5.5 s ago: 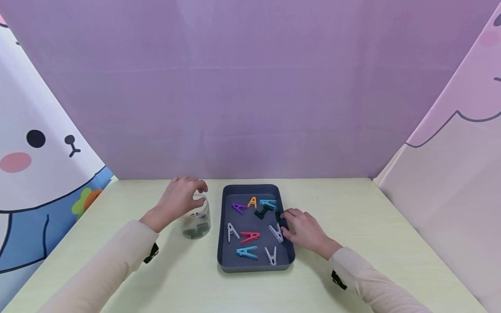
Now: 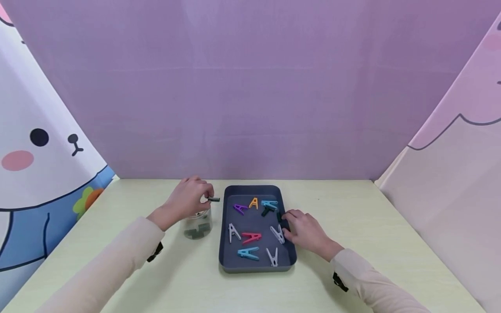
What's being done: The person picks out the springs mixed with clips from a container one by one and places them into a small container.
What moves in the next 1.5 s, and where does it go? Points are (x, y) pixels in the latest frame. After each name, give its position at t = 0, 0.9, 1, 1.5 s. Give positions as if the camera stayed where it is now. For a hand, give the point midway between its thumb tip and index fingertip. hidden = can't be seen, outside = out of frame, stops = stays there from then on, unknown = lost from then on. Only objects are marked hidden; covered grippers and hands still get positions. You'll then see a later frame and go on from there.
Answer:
small black spring: (214, 199) (198, 204) (197, 204) hidden
left hand: (208, 201) (191, 206) stops

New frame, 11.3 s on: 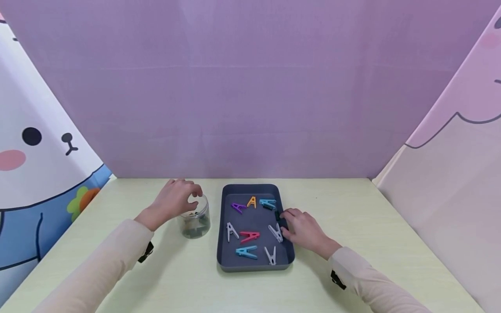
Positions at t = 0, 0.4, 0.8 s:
left hand: (197, 200) (208, 196) (225, 196)

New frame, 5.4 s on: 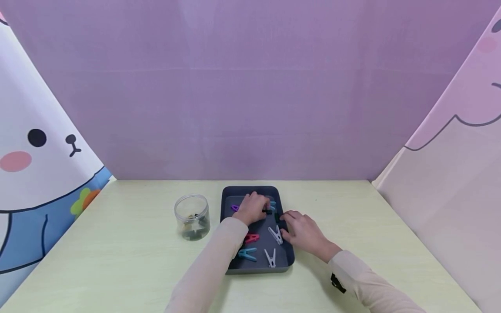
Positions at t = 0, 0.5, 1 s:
small black spring: (268, 211) (269, 206) (269, 200)
left hand: (266, 213) (267, 207) (268, 203)

